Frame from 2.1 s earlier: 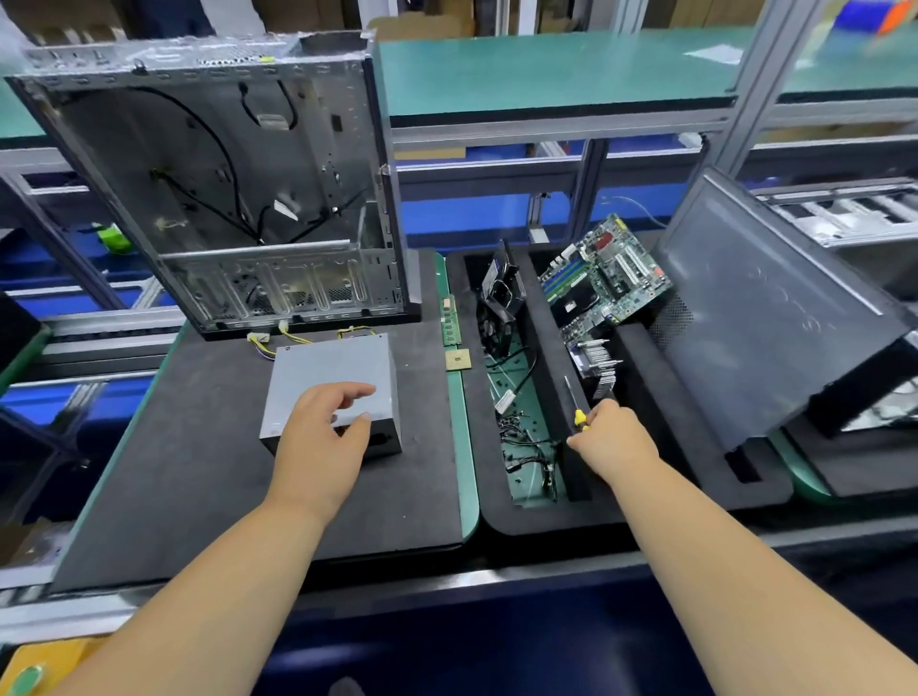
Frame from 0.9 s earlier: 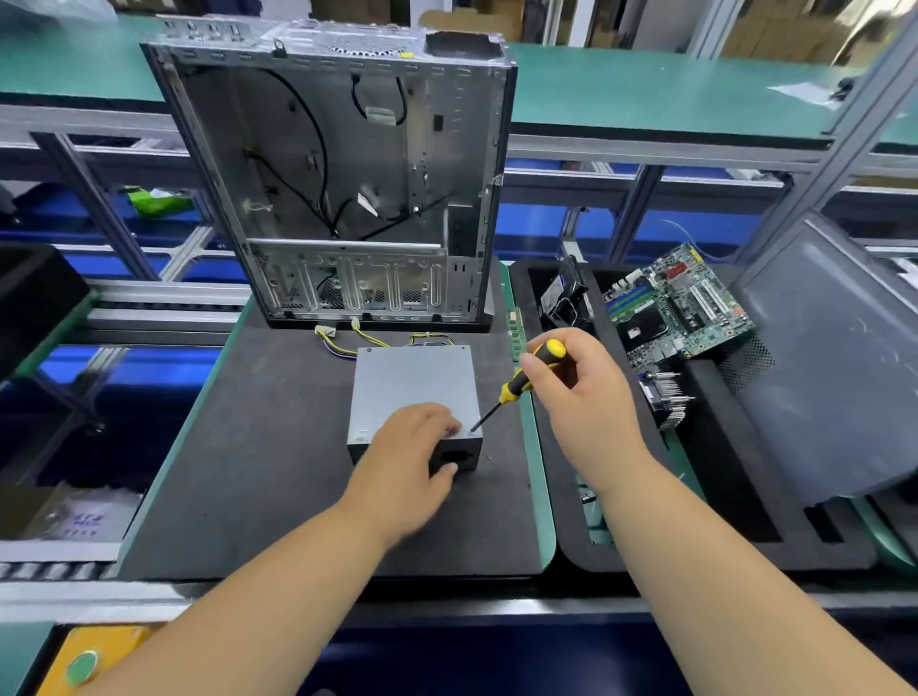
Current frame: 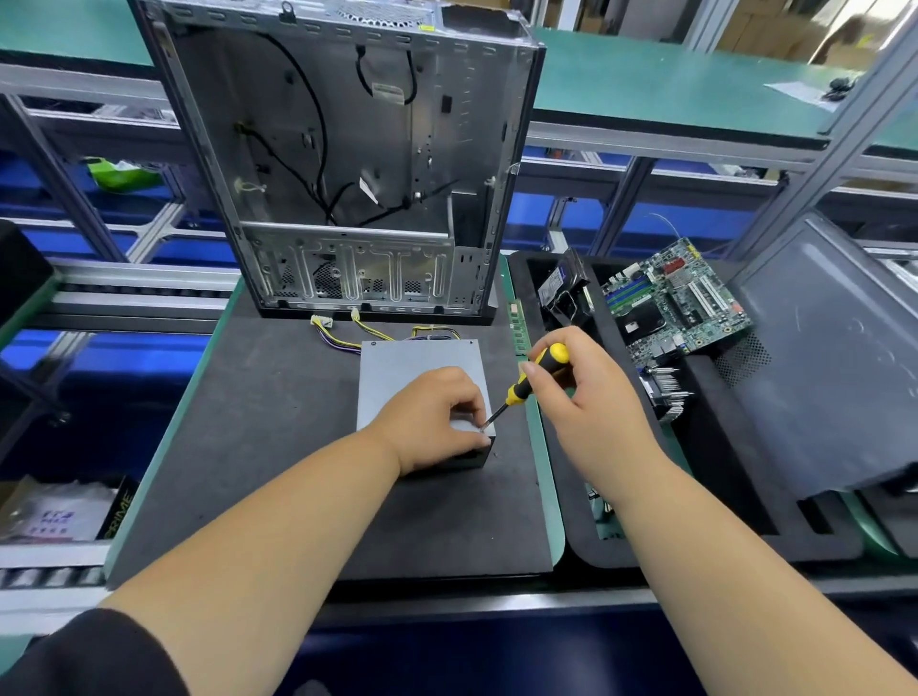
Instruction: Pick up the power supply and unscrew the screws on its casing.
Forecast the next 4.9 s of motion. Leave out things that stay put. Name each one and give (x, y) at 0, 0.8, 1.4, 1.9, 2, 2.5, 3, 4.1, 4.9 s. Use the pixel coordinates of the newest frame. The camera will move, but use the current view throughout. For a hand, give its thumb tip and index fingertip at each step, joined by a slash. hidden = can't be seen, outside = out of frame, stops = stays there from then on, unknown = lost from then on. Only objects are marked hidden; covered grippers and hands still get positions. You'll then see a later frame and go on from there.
yellow and black screwdriver: (524, 386) (528, 387) (520, 385) (507, 373) (506, 375) (510, 372) (505, 369) stops
right hand: (528, 365)/(532, 366) (531, 366)/(537, 365) (519, 374)/(520, 370) (509, 334)/(508, 335) (515, 330)/(507, 336) (523, 317)/(504, 337) (524, 304)/(486, 336) (509, 315)/(504, 334) (507, 312)/(504, 334)

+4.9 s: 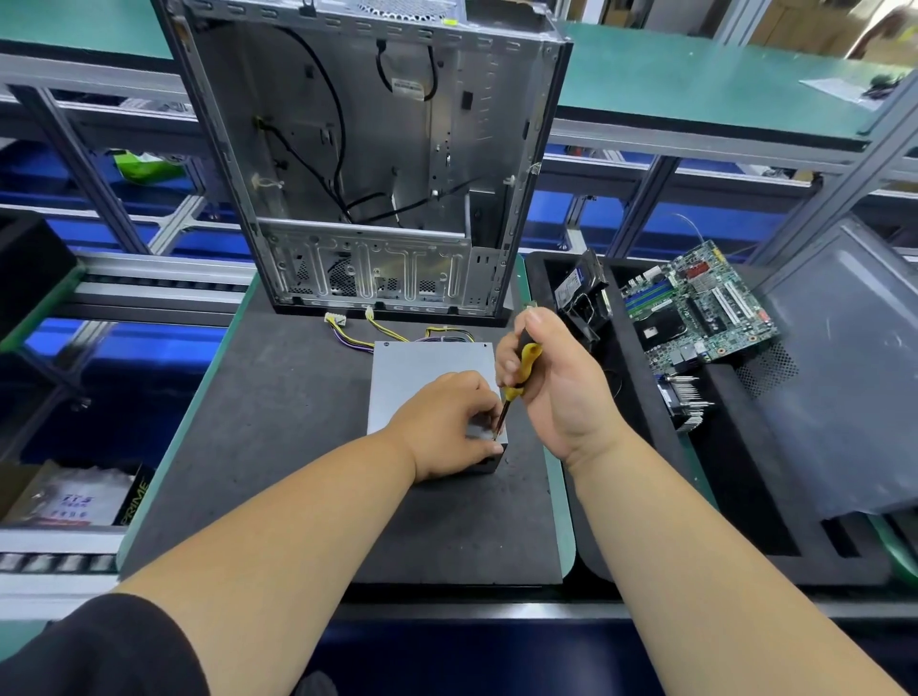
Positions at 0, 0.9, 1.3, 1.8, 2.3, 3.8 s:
yellow and black screwdriver: (518, 379) (510, 376) (514, 379) (520, 375) (506, 376) (488, 385)
right hand: (525, 319)/(520, 341) (515, 322)/(505, 343) (529, 314)/(504, 344) (534, 305)/(509, 346) (512, 316)/(499, 341) (480, 339)/(464, 361)

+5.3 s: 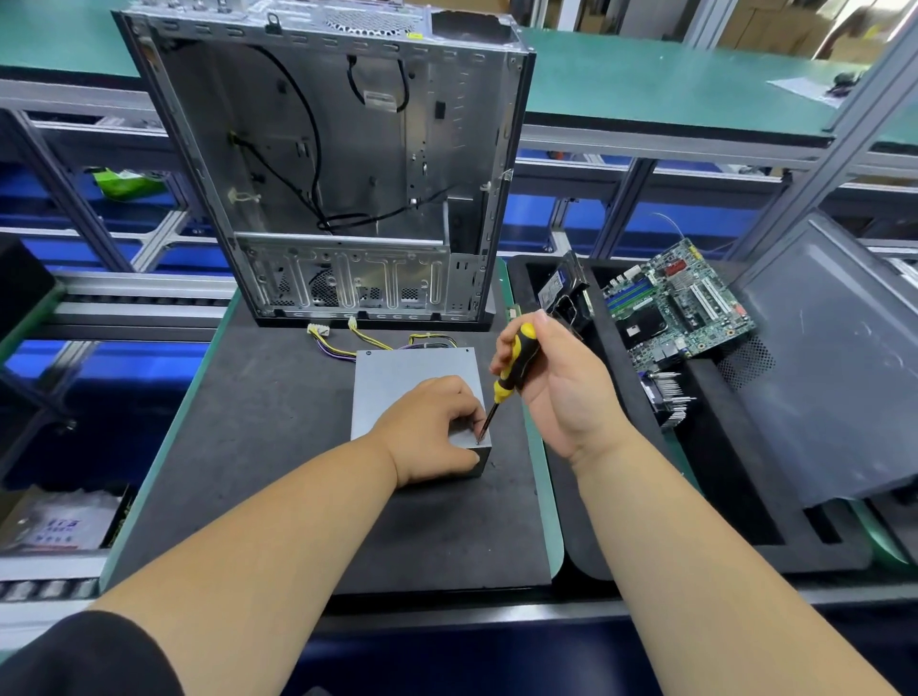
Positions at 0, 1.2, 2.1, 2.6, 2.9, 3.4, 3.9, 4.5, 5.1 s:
yellow and black screwdriver: (508, 377) (498, 383) (507, 380) (508, 387) (503, 383) (496, 387) (497, 381) (493, 382) (490, 391)
right hand: (530, 315)/(504, 339) (497, 335)/(502, 350) (527, 333)/(502, 346) (516, 334)/(516, 348) (518, 334)/(493, 351) (496, 332)/(498, 352) (508, 315)/(477, 346) (509, 313)/(470, 352) (496, 317)/(469, 379)

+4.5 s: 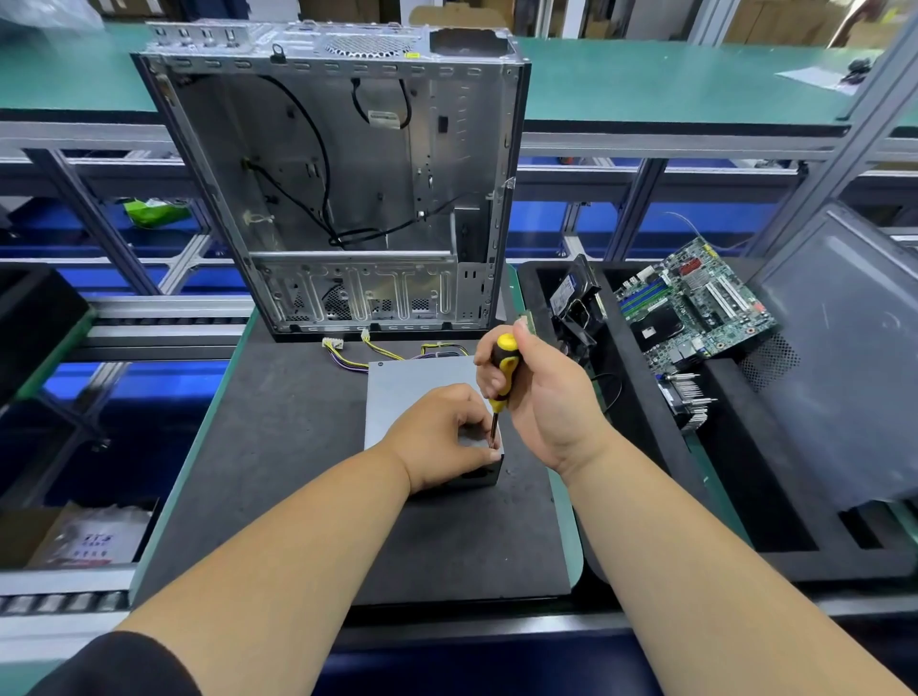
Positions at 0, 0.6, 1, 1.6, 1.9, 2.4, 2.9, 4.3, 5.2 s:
yellow and black screwdriver: (501, 389) (498, 397) (513, 391) (509, 392) (494, 394) (493, 391) (509, 390) (513, 386) (591, 352)
left hand: (497, 453)/(492, 448) (497, 455)/(482, 448) (498, 456)/(493, 445) (497, 454)/(491, 442) (494, 453)/(487, 447) (496, 452)/(487, 448) (497, 453)/(490, 443) (498, 451)/(492, 445) (490, 396)/(495, 395)
right hand: (514, 319)/(476, 359) (502, 324)/(477, 386) (522, 334)/(511, 357) (513, 338)/(514, 357) (493, 348)/(465, 367) (490, 337)/(488, 363) (510, 326)/(497, 359) (518, 333)/(525, 362) (608, 333)/(602, 343)

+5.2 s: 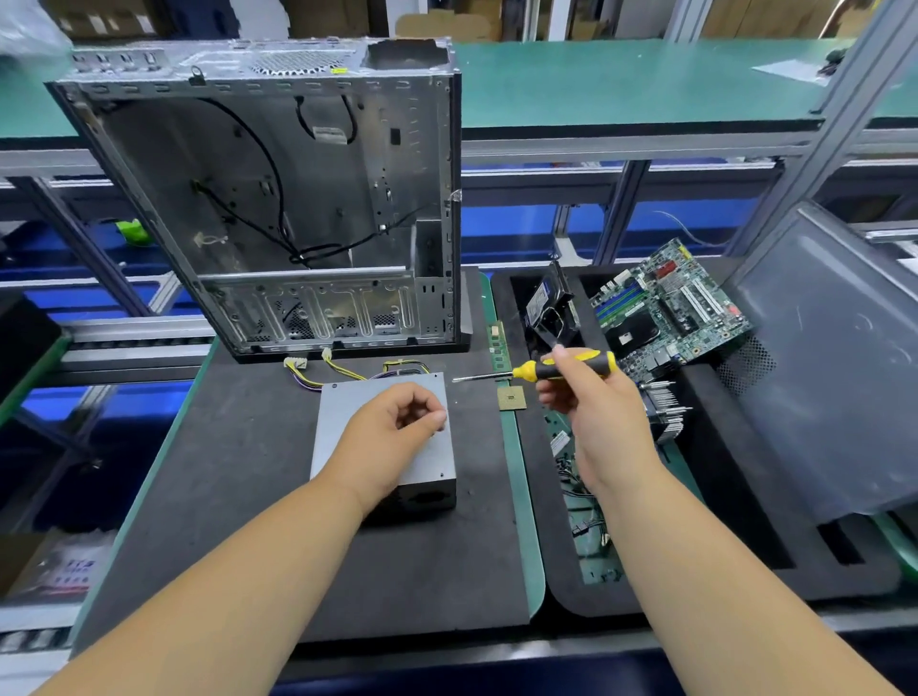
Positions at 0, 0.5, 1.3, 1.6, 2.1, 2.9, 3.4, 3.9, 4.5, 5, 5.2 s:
yellow and black screwdriver: (536, 370) (659, 394) (572, 358) (516, 351) (500, 341) (386, 335) (344, 340) (329, 342) (329, 345) (302, 321) (293, 325)
left hand: (439, 417)/(441, 418) (582, 473)/(592, 469) (473, 404)/(485, 400) (425, 402)/(418, 368) (436, 400)/(438, 367) (331, 384)/(337, 379) (333, 394)/(334, 378) (333, 392)/(327, 382) (329, 391)/(332, 385) (352, 374)/(345, 378) (349, 376)/(344, 380)
right hand: (554, 349)/(548, 360) (679, 377)/(677, 385) (593, 340)/(583, 349) (536, 333)/(527, 342) (516, 327)/(510, 333) (390, 313)/(396, 336) (345, 317)/(352, 335) (326, 327)/(340, 340) (329, 333)/(340, 343) (287, 327)/(282, 313) (276, 283)/(275, 319)

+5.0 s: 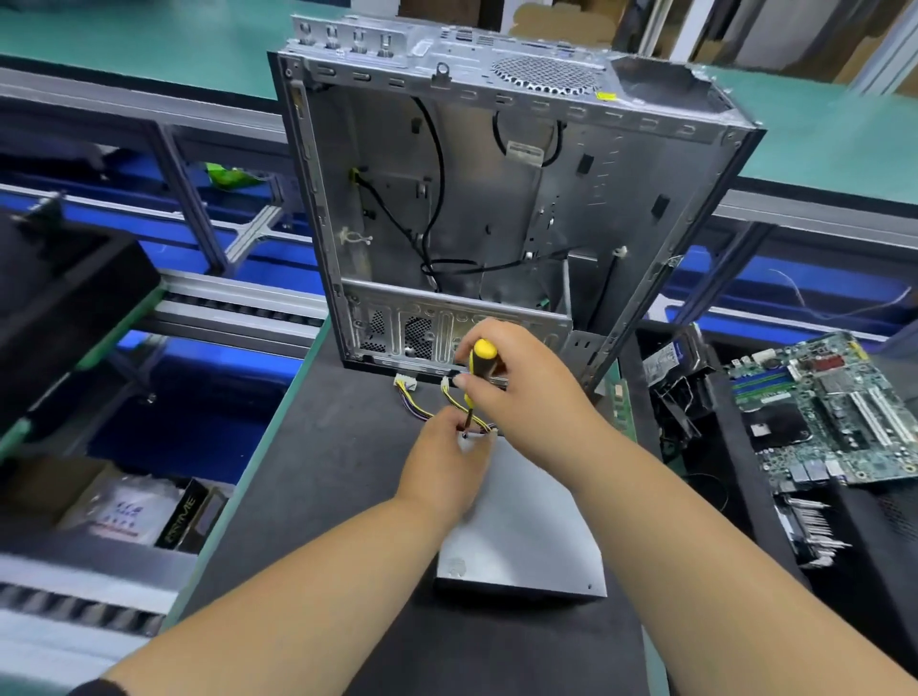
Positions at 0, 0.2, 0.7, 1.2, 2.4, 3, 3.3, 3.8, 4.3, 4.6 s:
left hand: (490, 428)/(481, 431) (484, 428)/(479, 432) (489, 430)/(468, 435) (486, 430)/(468, 436) (485, 431)/(474, 438) (483, 429)/(465, 433) (472, 436)/(465, 430) stops
right hand: (457, 379)/(458, 364) (468, 334)/(453, 373) (479, 306)/(476, 338) (494, 318)/(490, 339) (491, 310)/(469, 346) (504, 302)/(477, 336) (503, 301)/(487, 335) (505, 303)/(475, 332) (502, 312)/(493, 331) (498, 322)/(470, 338)

